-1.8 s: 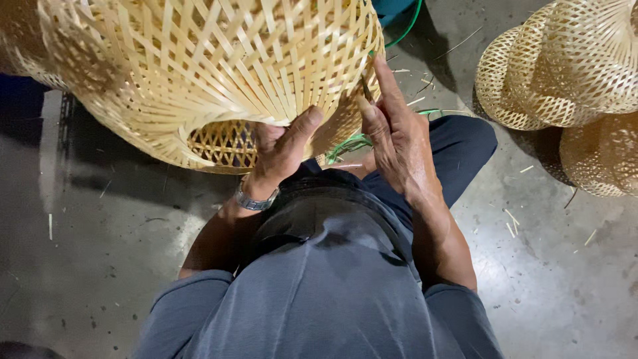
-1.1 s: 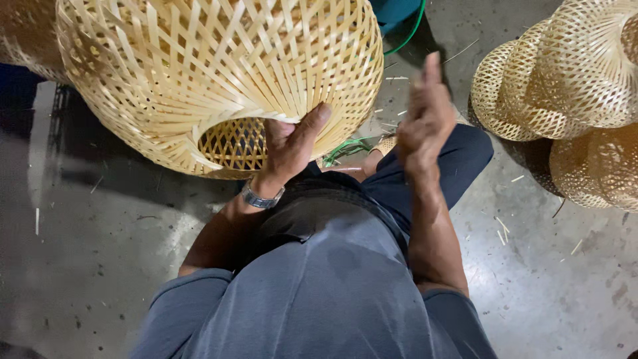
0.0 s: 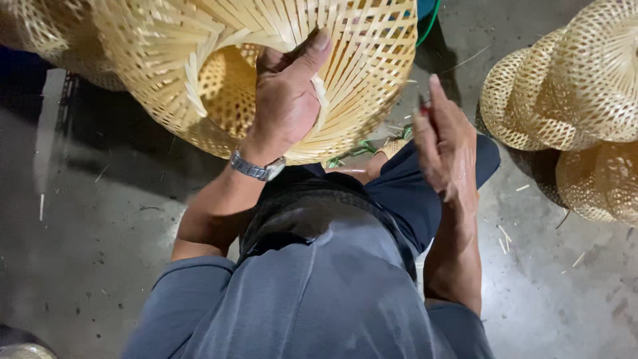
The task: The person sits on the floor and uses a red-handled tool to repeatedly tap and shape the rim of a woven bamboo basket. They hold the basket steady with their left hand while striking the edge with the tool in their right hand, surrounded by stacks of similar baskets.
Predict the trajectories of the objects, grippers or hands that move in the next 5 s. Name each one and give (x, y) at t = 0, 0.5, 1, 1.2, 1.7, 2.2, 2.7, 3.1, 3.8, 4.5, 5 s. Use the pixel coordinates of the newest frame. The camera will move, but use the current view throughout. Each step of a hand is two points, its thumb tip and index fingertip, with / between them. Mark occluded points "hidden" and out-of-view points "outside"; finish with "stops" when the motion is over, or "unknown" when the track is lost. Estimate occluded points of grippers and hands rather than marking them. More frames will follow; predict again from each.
woven bamboo basket: (254, 65) (278, 77) (275, 80) (274, 79) (283, 78) (273, 72) (270, 75) (272, 76) (280, 72) (283, 73) (279, 67)
red-handled knife tool: (427, 112) (401, 115) (391, 112) (413, 122) (498, 99) (400, 119) (391, 118) (395, 118) (431, 118) (375, 112) (451, 114)
left hand: (323, 52)/(330, 58) (341, 57)/(344, 65) (345, 55)/(347, 65) (345, 63)/(352, 77) (341, 59)/(352, 59) (346, 66)/(351, 67) (363, 71)/(368, 73) (352, 74)/(362, 73) (337, 58)/(344, 54) (335, 68)/(353, 55) (318, 50)/(331, 41)
right hand: (420, 116)/(435, 81) (385, 123)/(412, 61) (378, 122)/(387, 70) (378, 118)/(362, 83) (482, 80)/(489, 59) (386, 123)/(422, 68) (375, 119)/(404, 63) (379, 109)/(387, 72) (417, 113)/(453, 71) (365, 109)/(376, 70) (439, 100)/(480, 68)

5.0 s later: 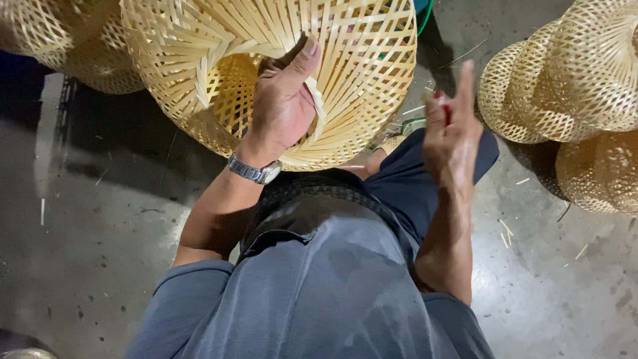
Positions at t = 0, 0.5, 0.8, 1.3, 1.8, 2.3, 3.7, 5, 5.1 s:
woven bamboo basket: (267, 70) (267, 62) (264, 63) (272, 67) (262, 66) (254, 72) (257, 68) (261, 69) (265, 69)
red-handled knife tool: (444, 110) (397, 113) (395, 106) (418, 117) (392, 116) (377, 110) (389, 103) (366, 126) (387, 116)
left hand: (305, 51)/(318, 42) (325, 74)/(337, 70) (340, 78)/(349, 68) (335, 84)/(347, 78) (332, 72)/(342, 83) (340, 83)/(351, 75) (338, 86)/(344, 68) (317, 90)/(324, 76) (318, 83)/(323, 84)
right hand: (431, 97)/(470, 62) (376, 109)/(415, 58) (374, 98)/(408, 50) (419, 83)/(435, 55) (373, 112)/(409, 64) (366, 100)/(383, 61) (371, 96)/(405, 50) (348, 121)/(360, 87) (368, 111)/(397, 69)

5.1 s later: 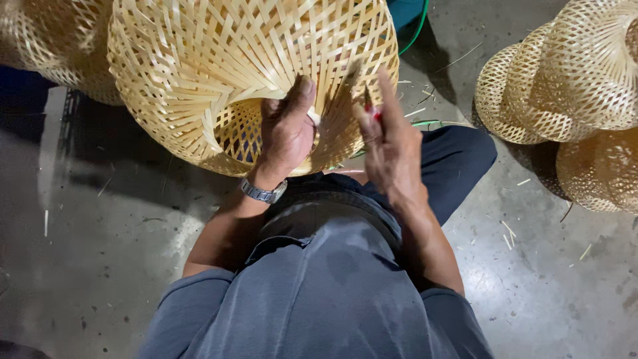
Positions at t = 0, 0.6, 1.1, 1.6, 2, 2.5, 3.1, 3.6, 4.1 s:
woven bamboo basket: (253, 76) (258, 80) (255, 80) (259, 79) (281, 80) (304, 80) (322, 104) (321, 106) (322, 96)
red-handled knife tool: (377, 117) (380, 118) (380, 107) (370, 126) (434, 118) (464, 123) (439, 134) (416, 142) (483, 123)
left hand: (306, 87)/(312, 88) (315, 102)/(320, 82) (324, 104)/(328, 86) (315, 97)/(318, 79) (303, 78)/(303, 93) (310, 62)/(299, 69) (341, 94)/(360, 62) (343, 98)/(360, 73) (321, 84)/(338, 54)
right hand: (358, 113)/(384, 70) (361, 121)/(408, 64) (367, 113)/(406, 51) (358, 118)/(362, 86) (427, 97)/(451, 64) (440, 101)/(448, 75) (411, 138)/(407, 104) (410, 146)/(408, 112) (438, 111)/(452, 84)

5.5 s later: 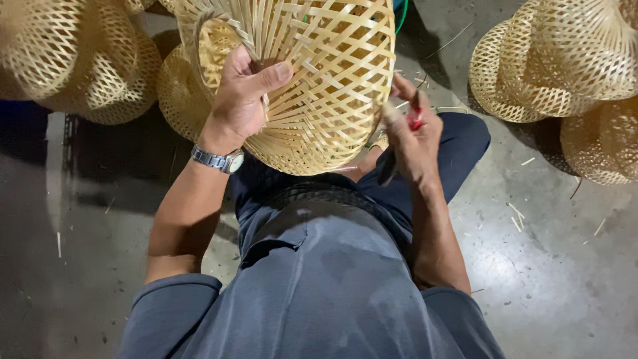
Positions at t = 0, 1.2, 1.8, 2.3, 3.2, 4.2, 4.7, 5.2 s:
woven bamboo basket: (287, 70) (278, 64) (279, 62) (286, 64) (262, 64) (238, 58) (213, 57) (250, 69)
red-handled knife tool: (413, 122) (408, 116) (400, 125) (399, 111) (397, 136) (382, 112) (371, 99) (391, 112)
left hand: (281, 74)/(288, 58) (289, 69)/(288, 17) (299, 79)/(291, 28) (297, 107)/(290, 53) (278, 56)/(260, 14) (272, 70)/(237, 24) (282, 78)/(226, 28) (273, 64)/(255, 17)
right hand: (387, 107)/(397, 78) (370, 105)/(383, 74) (362, 115)/(379, 97) (363, 110)/(386, 53) (403, 105)/(383, 100) (360, 110)/(391, 54) (359, 106)/(375, 56) (366, 120)/(355, 91)

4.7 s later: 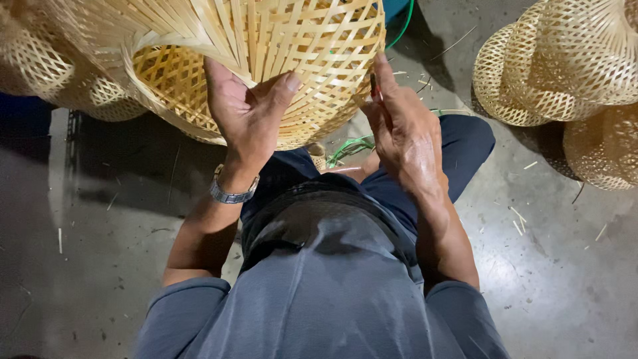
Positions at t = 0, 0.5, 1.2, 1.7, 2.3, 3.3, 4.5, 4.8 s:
woven bamboo basket: (224, 55) (261, 68) (230, 60) (232, 55) (215, 55) (215, 55) (239, 58) (238, 57)
red-handled knife tool: (380, 100) (398, 114) (452, 102) (385, 116) (377, 117) (359, 135) (381, 135) (384, 118)
left hand: (292, 77)/(238, 26) (284, 63)/(267, 16) (286, 53)/(259, 20) (294, 63)/(254, 18) (308, 72)/(257, 35) (305, 79)/(252, 43) (297, 76)/(255, 40) (301, 79)/(256, 38)
right hand: (367, 106)/(385, 57) (373, 120)/(363, 91) (445, 76)/(451, 50) (365, 114)/(401, 60) (358, 107)/(365, 68) (341, 120)/(350, 83) (356, 131)/(361, 91) (366, 110)/(372, 67)

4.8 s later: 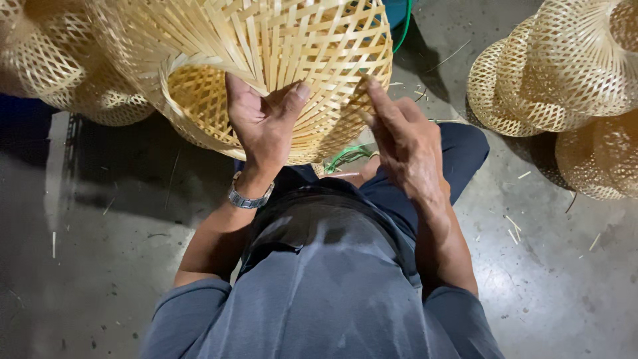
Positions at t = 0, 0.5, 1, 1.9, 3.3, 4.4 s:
woven bamboo basket: (242, 65) (249, 66) (271, 80) (266, 81) (273, 62) (290, 88)
red-handled knife tool: (384, 125) (386, 111) (429, 108) (385, 128) (417, 108) (414, 124)
left hand: (303, 87)/(260, 47) (319, 90)/(287, 59) (311, 87)/(292, 39) (292, 68)/(277, 26) (293, 91)/(272, 26) (290, 100)/(290, 80)
right hand: (367, 117)/(373, 76) (369, 119)/(392, 60) (420, 76)/(420, 75) (373, 136)/(397, 78) (397, 93)/(404, 65) (368, 136)/(379, 94)

